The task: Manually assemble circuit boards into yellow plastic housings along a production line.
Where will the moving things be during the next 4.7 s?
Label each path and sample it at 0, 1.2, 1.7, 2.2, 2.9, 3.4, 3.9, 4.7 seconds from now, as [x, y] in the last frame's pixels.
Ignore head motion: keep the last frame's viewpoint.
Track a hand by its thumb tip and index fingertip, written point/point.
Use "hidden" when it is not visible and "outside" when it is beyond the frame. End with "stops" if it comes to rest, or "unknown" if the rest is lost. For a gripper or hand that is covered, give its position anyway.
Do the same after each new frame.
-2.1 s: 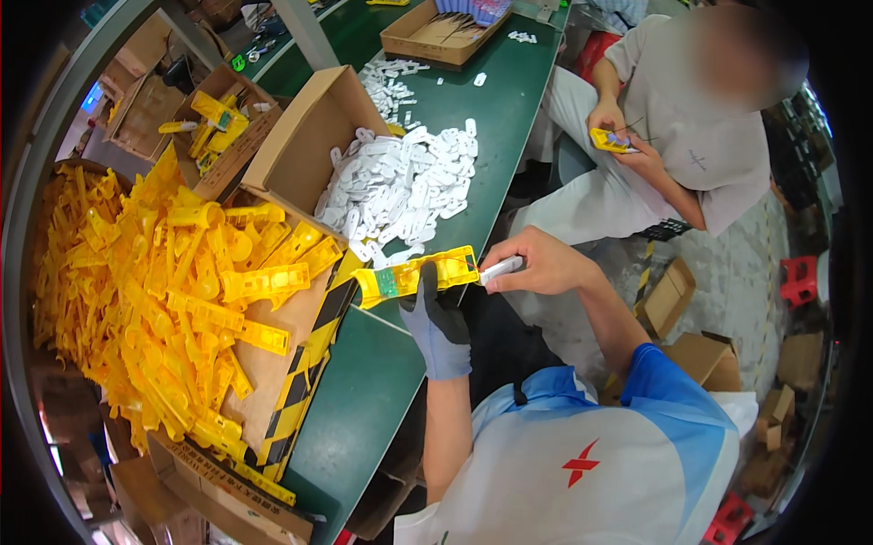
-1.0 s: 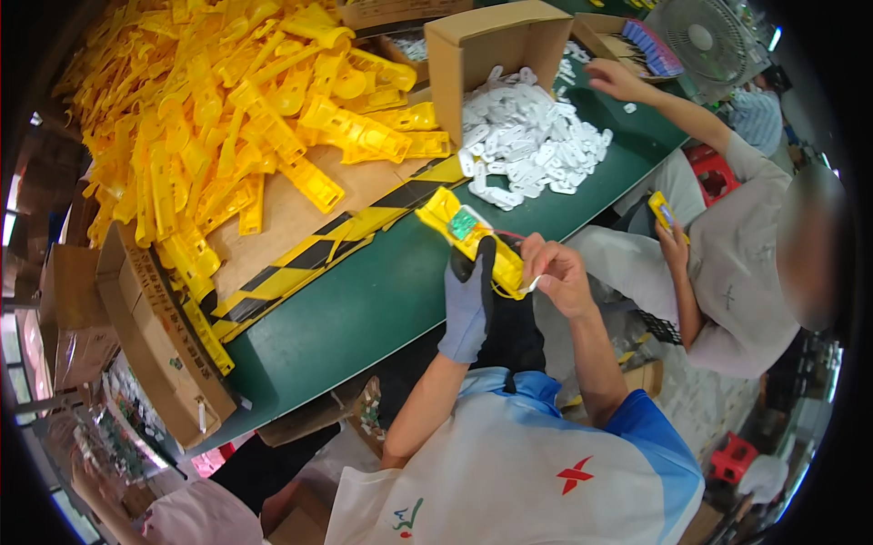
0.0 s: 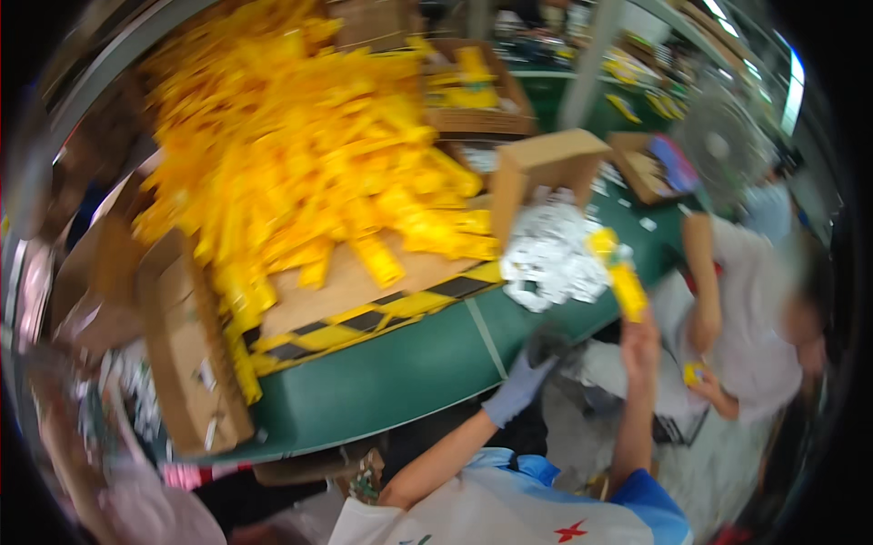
yellow plastic housing with circuit board: [618, 275] [646, 248] stops
green circuit board with wires and battery: hidden hidden hidden hidden [470, 262] [470, 262] [470, 318] [458, 341]
green circuit board with wires and battery: hidden hidden hidden hidden [407, 336] [359, 357] stops
left hand: [554, 356]/[545, 328] [227, 375]/[189, 347] [193, 348]/[183, 340] [244, 285]/[231, 266] [403, 359]/[389, 326] [365, 378]/[351, 350] [410, 366]/[396, 332] [434, 342]/[444, 313]
right hand: [648, 311]/[639, 297] [607, 324]/[606, 319] [608, 333]/[606, 326] [576, 320]/[573, 308] [483, 299]/[485, 287] [505, 310]/[507, 300] [471, 323]/[479, 313] [471, 349]/[485, 343]

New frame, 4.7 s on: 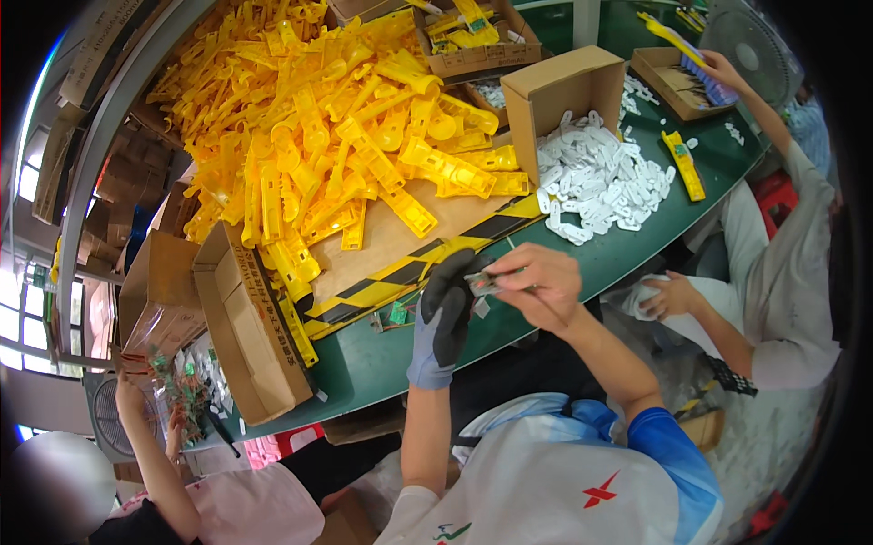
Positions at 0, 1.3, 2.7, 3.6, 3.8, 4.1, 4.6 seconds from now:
yellow plastic housing: [447, 168] [447, 168] [453, 310] [462, 315] [464, 316] [462, 318] [477, 315]
green circuit board with wires and battery: [482, 283] [498, 290] [460, 299] [462, 299] [463, 301] [461, 301] [476, 300]
left hand: [454, 287]/[465, 257] [449, 235]/[449, 216] [428, 301]/[447, 283] [454, 310]/[447, 292] [451, 310]/[453, 295] [449, 309]/[450, 297] [479, 308]/[455, 290]
right hand: [494, 290]/[505, 281] [516, 297]/[517, 290] [474, 299]/[470, 288] [476, 298]/[479, 301] [477, 302]/[482, 303] [471, 305]/[478, 305] [490, 298]/[499, 302]

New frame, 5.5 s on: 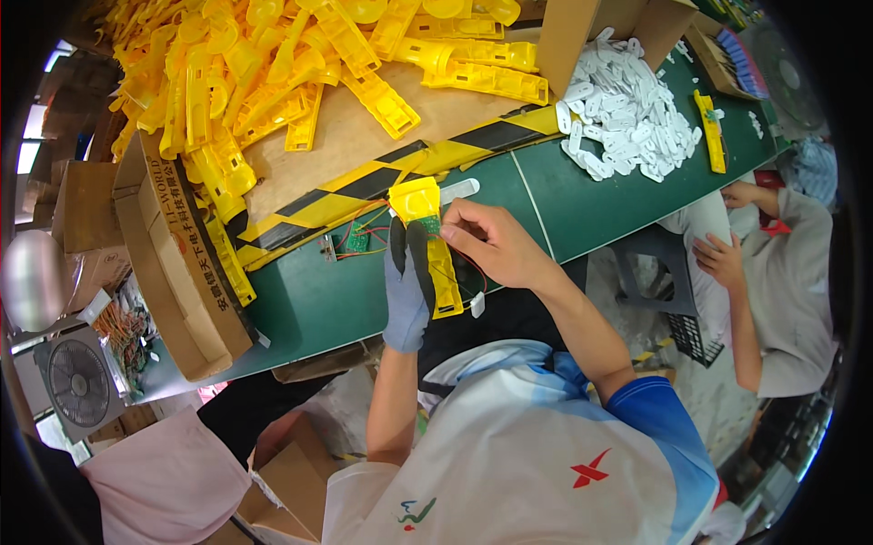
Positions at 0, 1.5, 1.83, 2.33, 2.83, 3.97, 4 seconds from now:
yellow plastic housing: [431, 248] [408, 249] [388, 261] [411, 261] [429, 256] stops
green circuit board with wires and battery: [427, 226] [397, 236] [376, 244] [403, 247] [425, 237] [432, 239] [432, 239]
small white plastic cover: hidden hidden hidden [604, 170] [505, 199] [480, 248] [480, 248]
left hand: [414, 229]/[420, 217] [378, 230]/[419, 219] [355, 245]/[397, 228] [372, 246]/[396, 231] [398, 233]/[432, 228] [433, 228]/[438, 218] [434, 229]/[439, 217]
right hand: [445, 232]/[457, 240] [477, 342]/[468, 329] [516, 266]/[512, 247] [600, 172]/[605, 156] [518, 208]/[511, 198] [475, 251]/[473, 249] [477, 249]/[475, 247]

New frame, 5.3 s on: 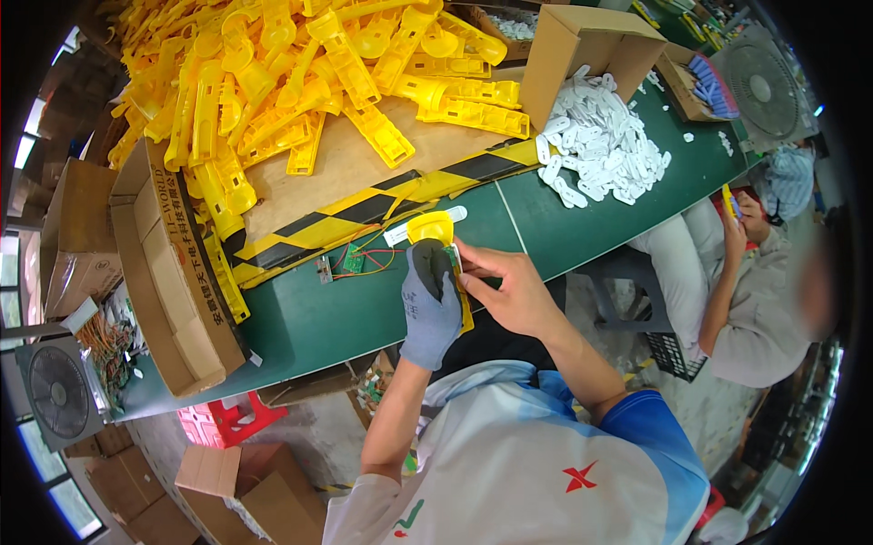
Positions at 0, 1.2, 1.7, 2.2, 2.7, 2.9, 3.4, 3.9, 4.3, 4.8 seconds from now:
yellow plastic housing: [447, 270] [546, 227] [664, 146] [671, 152] stops
green circuit board with wires and battery: [450, 255] [550, 220] [662, 140] [670, 138] stops
green circuit board with wires and battery: [353, 259] [353, 259] [353, 259] [353, 259] [386, 247] [424, 221] [419, 219] [447, 302] [454, 266] [429, 256]
left hand: [444, 266]/[435, 242] [496, 278]/[474, 221] [369, 290]/[340, 261] [361, 289]/[346, 267] [348, 291]/[334, 266] [347, 288]/[332, 261] [420, 238]/[406, 205] [452, 301]/[452, 272] [436, 272]/[439, 270] [431, 287]/[411, 262]
right hand: [465, 280]/[453, 238] [555, 266]/[566, 203] [658, 156]/[672, 136] [535, 210]/[536, 189] [501, 231]/[503, 217] [528, 234]/[531, 219] [530, 229]/[534, 216] [537, 234]/[532, 218] [470, 280]/[466, 237] [468, 263]/[446, 249]

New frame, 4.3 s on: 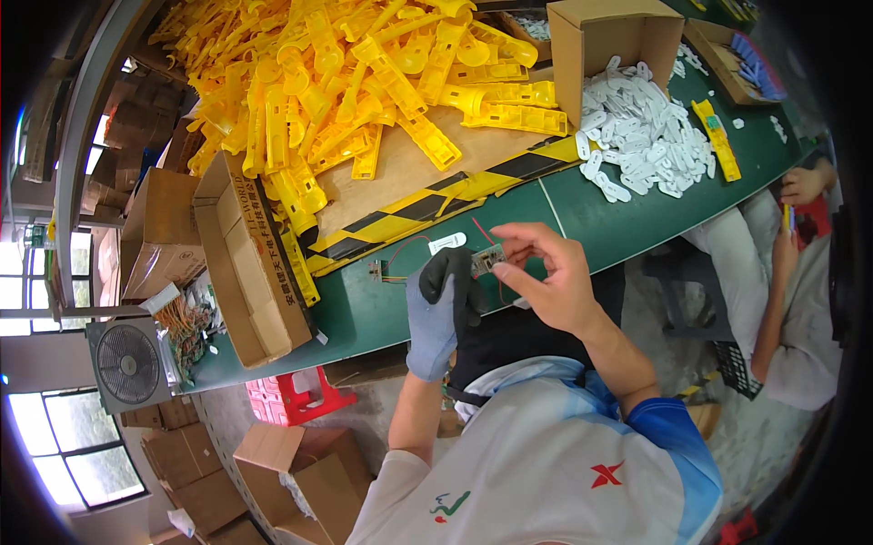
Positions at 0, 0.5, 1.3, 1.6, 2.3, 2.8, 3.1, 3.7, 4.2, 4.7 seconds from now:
yellow plastic housing: [428, 139] [428, 139] [428, 139] [428, 139] [437, 211] [460, 235] [470, 237] [475, 238] [475, 243] [477, 251]
green circuit board with wires and battery: [487, 259] [467, 250] [502, 254] [528, 229] [523, 238] [482, 221] [472, 216] [482, 217] [481, 222] [475, 230]
left hand: [472, 264]/[477, 263] [472, 279]/[454, 256] [485, 278]/[482, 258] [472, 235]/[465, 214] [441, 224]/[417, 187] [461, 244]/[462, 217] [487, 253]/[462, 217] [481, 249]/[469, 222] [464, 237]/[473, 226] [461, 233]/[465, 237]
right hand: [500, 271]/[495, 232] [498, 256]/[480, 243] [513, 266]/[508, 252] [532, 249]/[532, 233] [533, 243]/[532, 227] [491, 227]/[489, 214] [482, 220]/[480, 207] [491, 218]/[488, 209] [490, 225]/[489, 212] [487, 234]/[487, 225]

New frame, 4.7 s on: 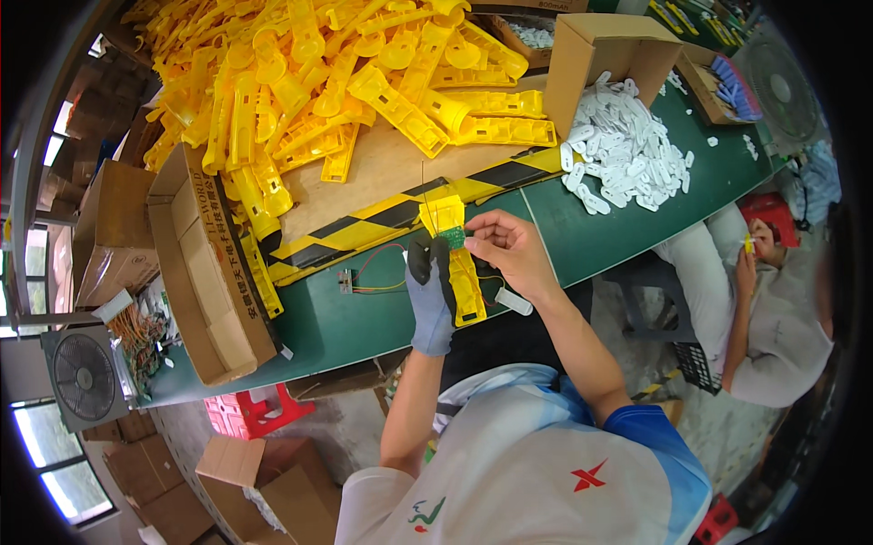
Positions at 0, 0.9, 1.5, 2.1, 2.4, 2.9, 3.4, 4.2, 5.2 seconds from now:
yellow plastic housing: [457, 262] [459, 262] [462, 261] [462, 260] [463, 281] [464, 278] [466, 270] stops
green circuit board with wires and battery: [452, 238] [459, 241] [465, 244] [450, 244] [442, 258] [454, 256] [467, 253] [470, 253] [464, 245]
small white plastic cover: hidden hidden hidden [609, 194] [603, 197] [594, 204] [486, 254] [495, 257] [477, 239]
left hand: [438, 242]/[441, 247] [447, 247]/[449, 237] [463, 252]/[452, 239] [454, 245]/[439, 225] [448, 260]/[408, 230] [446, 258]/[435, 230] [464, 255]/[461, 227] [468, 259]/[460, 230] [463, 252]/[454, 228]
right hand: [468, 245]/[467, 234] [478, 249]/[481, 250] [481, 252]/[485, 255] [537, 214]/[539, 212] [594, 214]/[596, 207] [585, 212]/[586, 205] [491, 251]/[487, 249] [485, 261]/[490, 256] [485, 252]/[478, 232]

